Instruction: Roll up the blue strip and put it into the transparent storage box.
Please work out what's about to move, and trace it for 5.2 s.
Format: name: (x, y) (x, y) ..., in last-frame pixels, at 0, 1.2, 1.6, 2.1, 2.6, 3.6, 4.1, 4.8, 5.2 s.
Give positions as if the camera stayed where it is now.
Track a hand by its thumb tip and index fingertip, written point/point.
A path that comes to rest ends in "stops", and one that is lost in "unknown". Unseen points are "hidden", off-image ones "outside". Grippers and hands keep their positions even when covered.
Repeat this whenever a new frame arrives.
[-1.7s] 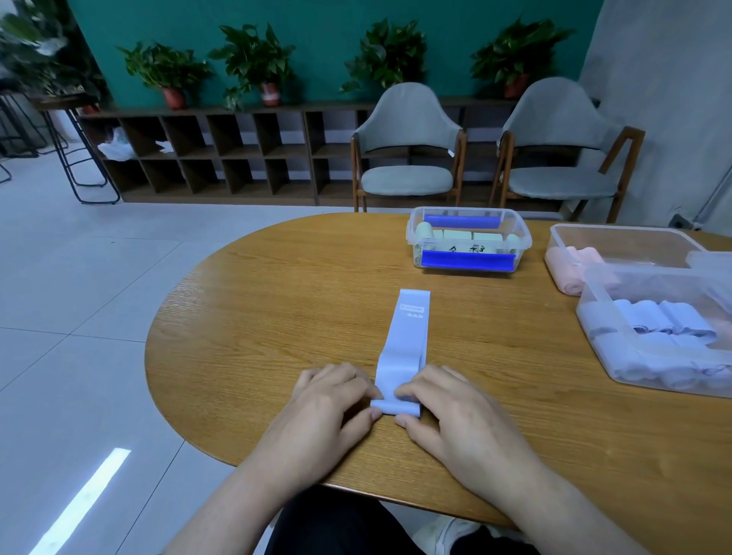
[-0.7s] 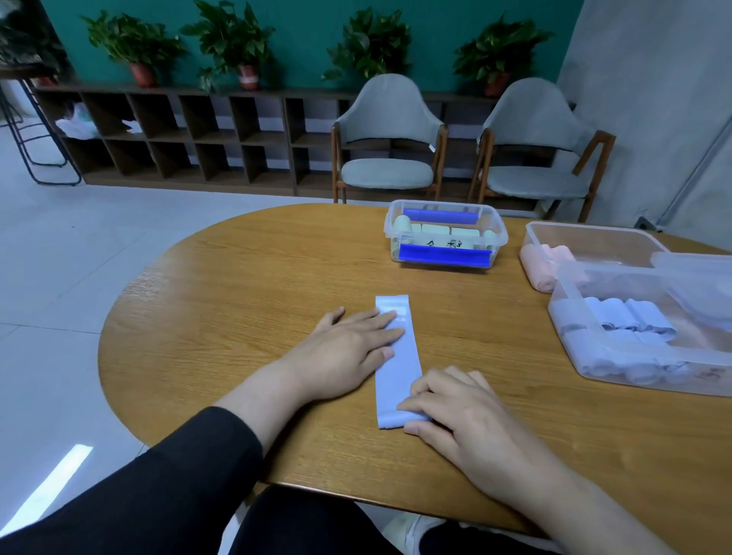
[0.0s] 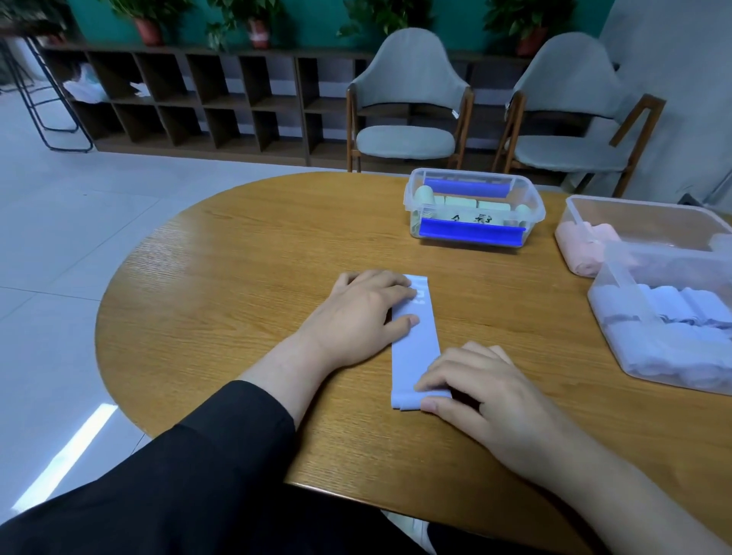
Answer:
light blue elastic strip: (415, 349) (411, 349) (411, 353) (409, 348) (410, 347) (408, 344) (408, 343) (399, 327) (403, 316)
left hand: (414, 313)/(415, 288) (402, 291)/(412, 292) (405, 294)/(415, 296) (406, 296)/(415, 298) (406, 300)/(414, 302) (408, 312)/(411, 312) (409, 314)/(410, 313) (400, 276)/(403, 282) (394, 273)/(397, 281)
right hand: (424, 395)/(416, 394) (413, 392)/(409, 381) (414, 390)/(405, 386) (412, 381)/(404, 371) (413, 379)/(404, 361) (409, 365)/(402, 345) (409, 353)/(400, 336) (406, 324)/(400, 323) (394, 326)/(399, 291)

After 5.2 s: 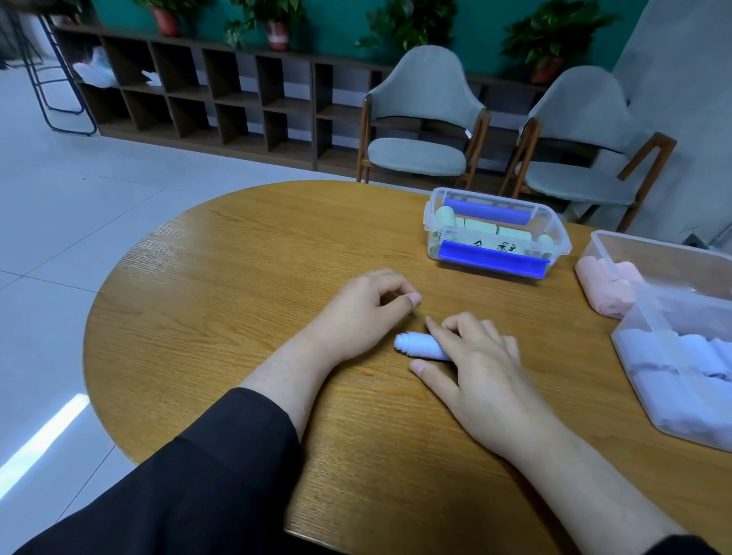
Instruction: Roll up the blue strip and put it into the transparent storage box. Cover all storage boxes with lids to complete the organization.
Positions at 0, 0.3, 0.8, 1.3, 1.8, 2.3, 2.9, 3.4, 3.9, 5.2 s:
light blue elastic strip: (422, 346) (423, 338) (518, 335) (518, 345) (584, 354) outside outside outside outside outside
left hand: (415, 298)/(418, 307) (412, 283)/(418, 303) (527, 355)/(534, 307) (527, 365)/(537, 334) (586, 350)/(613, 321) outside/(720, 355) outside/(704, 368) outside/(706, 368) outside/(708, 372) (599, 328)/(604, 306)
right hand: (414, 357)/(418, 317) (412, 346)/(412, 322) (512, 354)/(515, 333) (521, 363)/(523, 341) (610, 363)/(605, 347) outside outside outside outside outside

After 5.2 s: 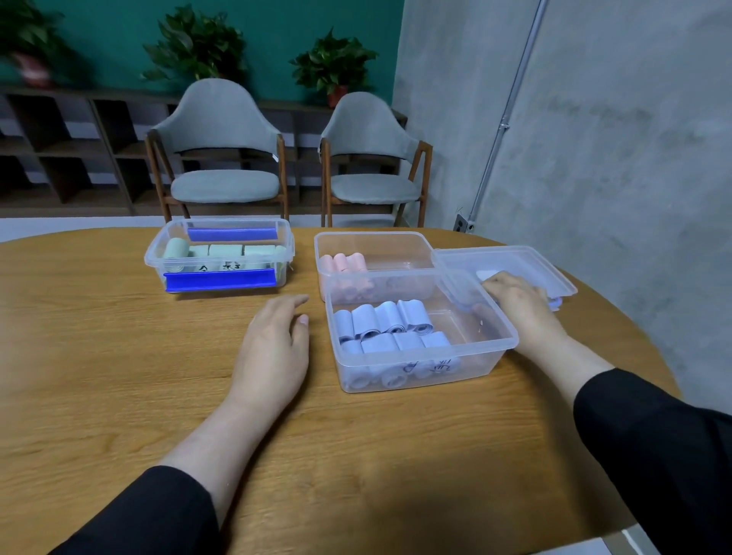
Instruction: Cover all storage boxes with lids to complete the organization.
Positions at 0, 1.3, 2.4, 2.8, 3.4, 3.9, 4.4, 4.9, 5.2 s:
large clear storage box with blue rolls: (414, 332) (414, 332) (414, 332) (414, 332) (414, 332) (379, 365) (254, 385) (51, 352) (28, 310)
large plain translucent lid: (503, 272) (445, 211) (419, 306) (417, 315) (376, 328) (379, 332) (257, 354) (47, 314) (21, 281)
left hand: (299, 321)/(304, 300) (338, 259)/(347, 248) (345, 309)/(346, 300) (330, 316)/(335, 294) (284, 320)/(269, 281) (337, 304)/(312, 268) (192, 317)/(195, 280) outside/(21, 317) outside/(1, 273)
right hand: (478, 310)/(473, 307) (548, 219)/(573, 201) (511, 314)/(496, 326) (512, 324)/(493, 328) (455, 317)/(448, 294) (407, 298)/(411, 272) (255, 342)/(264, 309) (1, 368)/(28, 302) outside

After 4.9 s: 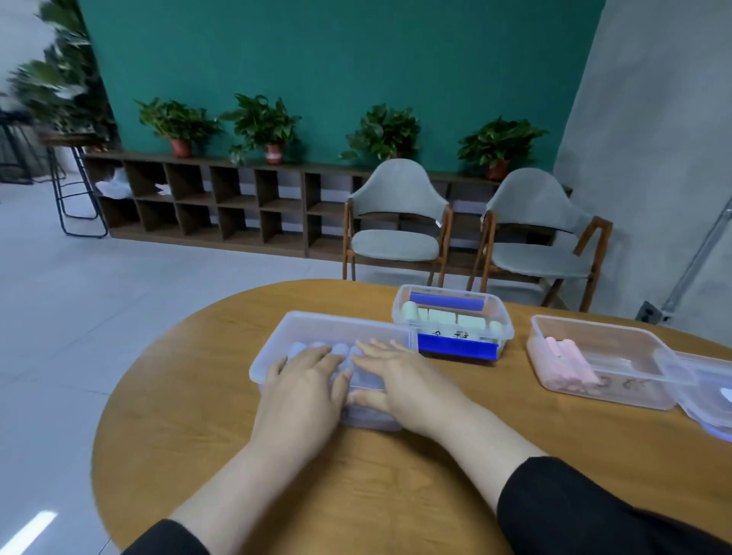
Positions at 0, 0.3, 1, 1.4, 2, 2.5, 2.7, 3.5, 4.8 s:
large clear storage box with blue rolls: (337, 380) (311, 338) (310, 316) stops
large plain translucent lid: (335, 349) (310, 317) (313, 297) stops
clear lid with oval label: (707, 389) (707, 389) (707, 389) (707, 389) outside (552, 300) (525, 277) (454, 300) (453, 313)
left hand: (346, 366)/(341, 353) (310, 324)/(316, 314) (413, 322)/(410, 319) (592, 435)/(578, 408) (602, 437)/(591, 427) (552, 315)/(549, 298) (467, 285)/(472, 286) (409, 286)/(417, 290) (433, 305)/(428, 289)
right hand: (344, 393)/(348, 344) (320, 340)/(319, 315) (491, 313)/(483, 307) outside outside (655, 311)/(622, 297) (595, 276)/(651, 223) (509, 300)/(512, 314) (485, 293)/(491, 282)

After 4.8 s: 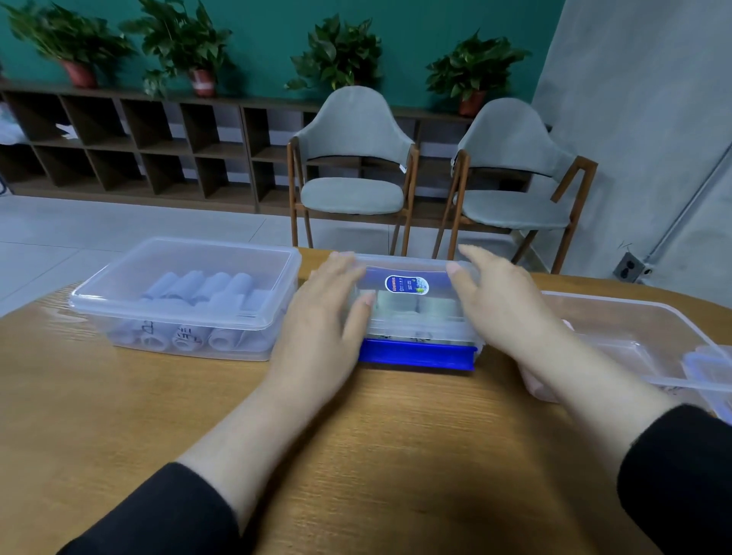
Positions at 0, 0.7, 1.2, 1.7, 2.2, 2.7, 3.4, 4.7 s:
clear lid with blue rim and flaps: (711, 380) (711, 380) (711, 380) (711, 380) (711, 380) outside (656, 300) (571, 323)
left hand: (370, 289)/(366, 261) (373, 349)/(372, 302) (381, 330)/(372, 310) (517, 428)/(513, 402) (647, 502)/(610, 477) (670, 515)/(620, 507) (610, 363)/(631, 389) (559, 323)/(545, 356)
right hand: (452, 264)/(462, 245) (412, 253)/(424, 269) (413, 255)/(421, 268) (637, 304)/(614, 296) outside outside outside outside

